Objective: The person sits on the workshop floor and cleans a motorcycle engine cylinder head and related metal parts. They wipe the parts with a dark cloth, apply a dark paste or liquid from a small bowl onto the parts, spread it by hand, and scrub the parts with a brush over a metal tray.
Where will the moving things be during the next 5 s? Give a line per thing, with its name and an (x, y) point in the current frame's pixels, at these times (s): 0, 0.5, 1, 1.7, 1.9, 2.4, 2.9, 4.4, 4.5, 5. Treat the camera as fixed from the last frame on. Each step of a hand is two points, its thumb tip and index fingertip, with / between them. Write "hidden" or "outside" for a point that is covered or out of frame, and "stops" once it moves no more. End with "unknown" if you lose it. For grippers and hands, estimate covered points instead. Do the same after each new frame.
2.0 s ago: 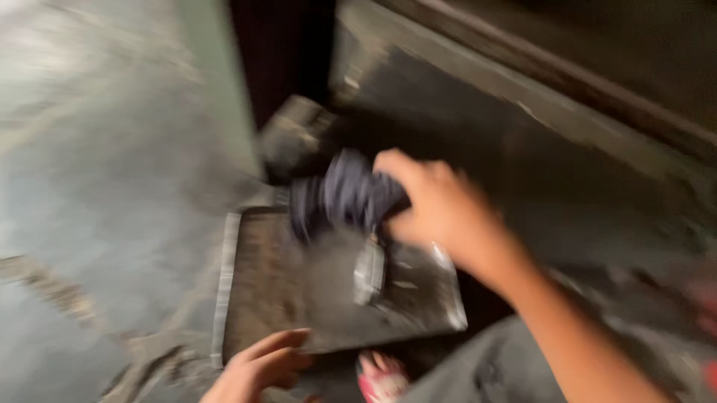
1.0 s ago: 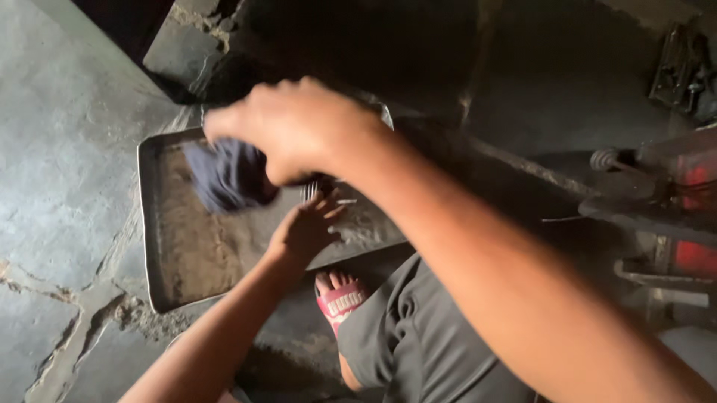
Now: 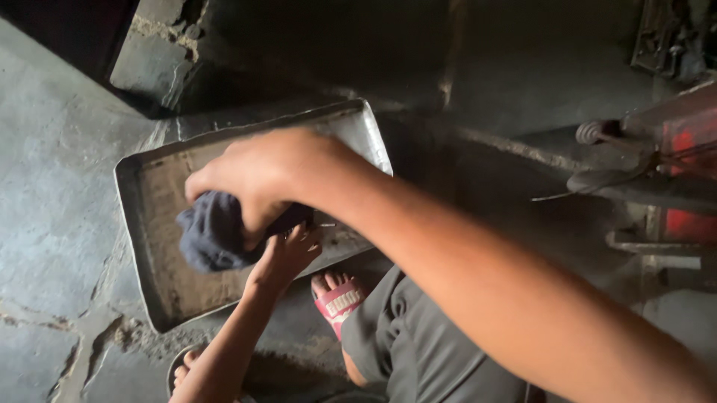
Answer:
dark blue cloth: (222, 231) (242, 207) (240, 221) (231, 217) (240, 197) (271, 186) (280, 170) (279, 164) (280, 166) (274, 165)
metal engine cylinder head: (283, 224) (271, 242) (272, 247) (290, 240) (284, 225) (240, 194) (227, 193) (237, 206) stops
left hand: (303, 256)/(314, 240) (288, 287)/(303, 262) (286, 285)/(309, 256) (284, 221)/(282, 191) (285, 226)/(274, 181) (255, 209)/(239, 181) (235, 216)/(196, 177) (260, 244)/(245, 238) (245, 249)/(229, 243) (225, 241)/(229, 236)
right hand: (257, 248)/(191, 201) (270, 226)/(224, 173) (270, 237)/(218, 189) (267, 230)/(212, 186) (266, 213)/(221, 166) (282, 196)/(254, 162) (286, 175)/(261, 136) (275, 173)/(261, 144) (277, 176)/(264, 146) (269, 173)/(255, 142)

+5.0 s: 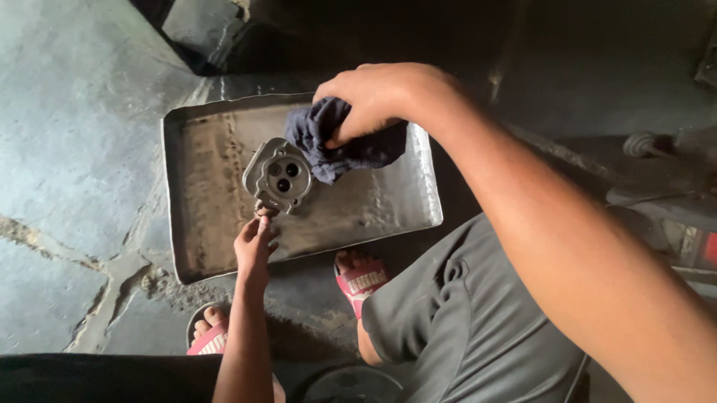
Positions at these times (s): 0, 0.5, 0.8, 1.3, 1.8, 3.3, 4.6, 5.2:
dark blue cloth: (338, 141) (336, 144) (334, 147) (339, 147) (336, 153) (333, 159) (340, 52) (288, 40)
metal engine cylinder head: (279, 176) (277, 179) (277, 181) (279, 179) (280, 181) (287, 182) (299, 180) (299, 180)
left hand: (268, 209)/(269, 205) (272, 211)/(255, 209) (273, 213)/(255, 207) (275, 211)/(254, 201) (283, 216)/(245, 208) (299, 217)/(279, 209) (301, 175)/(251, 152) (167, 79)/(207, 43)
right hand: (334, 148)/(321, 116) (333, 152)/(322, 120) (332, 156)/(323, 125) (333, 158)/(322, 126) (333, 163)/(321, 132) (333, 169)/(322, 138) (339, 62)/outside unknown

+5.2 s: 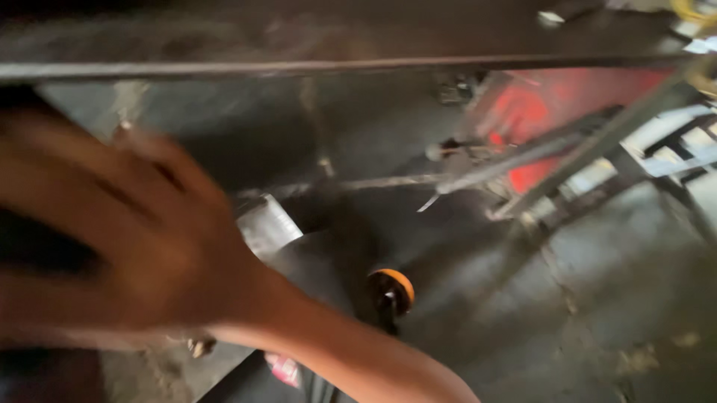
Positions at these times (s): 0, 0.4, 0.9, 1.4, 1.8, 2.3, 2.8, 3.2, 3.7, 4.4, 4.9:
dark blue cloth: (39, 237) hidden hidden hidden outside outside hidden hidden hidden hidden hidden
orange cup with brushes: (391, 293) (391, 293) (391, 293) (382, 276) (281, 131) (95, 246) (147, 302) (178, 293) (177, 297) (164, 292) (155, 293)

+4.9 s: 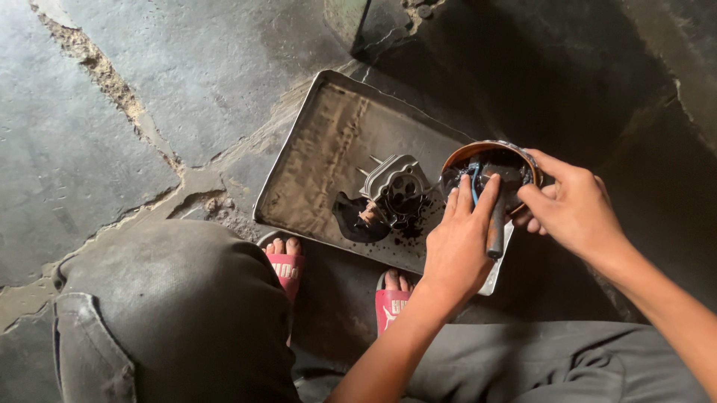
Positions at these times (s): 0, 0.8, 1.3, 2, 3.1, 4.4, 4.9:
orange cup with brushes: (490, 180) (488, 187) (493, 189) (502, 166) (520, 145) (525, 118) (531, 106)
left hand: (489, 232)/(492, 174) (493, 229)/(488, 181) (499, 237)/(491, 183) (517, 218)/(495, 160) (533, 207)/(514, 141) (536, 197)/(515, 133) (536, 195)/(512, 127)
right hand: (524, 191)/(517, 152) (519, 194)/(514, 158) (522, 198)/(518, 158) (535, 179)/(531, 132) (556, 160)/(553, 112) (560, 149)/(566, 95) (568, 145)/(571, 91)

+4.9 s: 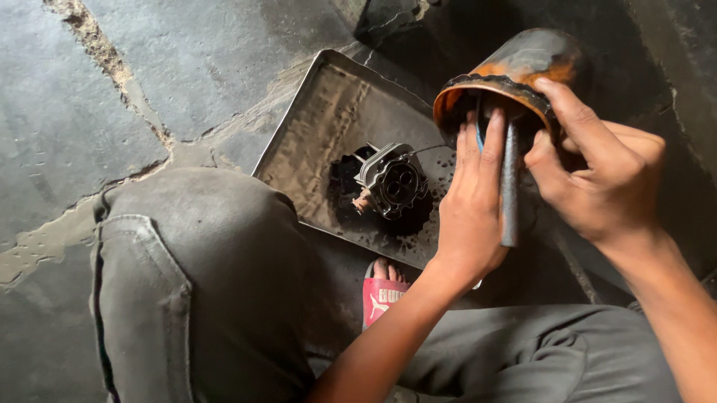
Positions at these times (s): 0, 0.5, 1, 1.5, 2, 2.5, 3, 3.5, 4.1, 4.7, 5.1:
orange cup with brushes: (510, 92) (490, 93) (520, 102) (548, 84) (564, 87) (571, 104) (597, 123) (593, 123) (591, 121) (590, 116) (572, 127)
left hand: (510, 179)/(490, 112) (501, 180)/(472, 122) (515, 192)/(488, 126) (535, 179)/(510, 114) (541, 178)/(522, 111) (542, 194)/(540, 118) (561, 205)/(560, 138) (560, 205)/(560, 142) (563, 197)/(566, 137) (562, 195)/(565, 136) (559, 210)/(551, 148)
right hand: (541, 132)/(547, 79) (530, 140)/(536, 94) (558, 147)/(562, 105) (578, 132)/(587, 92) (588, 131)/(597, 87) (599, 153)/(607, 114) (619, 167)/(632, 129) (620, 167)/(638, 132) (630, 169)/(655, 128) (629, 168)/(656, 131) (617, 169)/(630, 132)

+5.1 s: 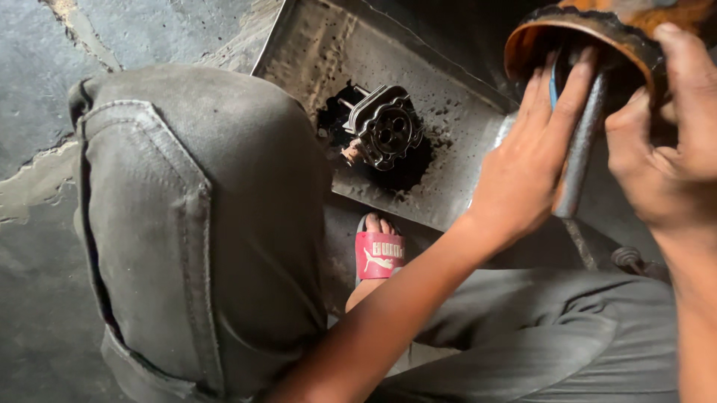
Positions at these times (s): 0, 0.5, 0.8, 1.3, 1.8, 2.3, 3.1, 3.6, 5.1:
metal engine cylinder head: (383, 127) (383, 127) (383, 127) (383, 127) (383, 127) (383, 127) (383, 127) (383, 127) (348, 148)
orange cup with brushes: (599, 40) (590, 55) (564, 57) (529, 85) (555, 89) outside (446, 100) (538, 58) (550, 81)
left hand: (574, 144)/(574, 66) (568, 162)/(564, 79) (541, 161)/(537, 82) (514, 181)/(501, 104) (525, 197)/(499, 117) (493, 169)/(440, 28) (457, 178)/(433, 76) (470, 141)/(491, 24) (373, 159)/(341, 140)
right hand: (646, 90)/(672, 39) (629, 103)/(651, 57) (612, 101)/(626, 56) (575, 128)/(583, 85) (550, 165)/(547, 125) (587, 53)/outside (511, 88)/(508, 38) (611, 61)/(604, 18) (633, 75)/(629, 31)

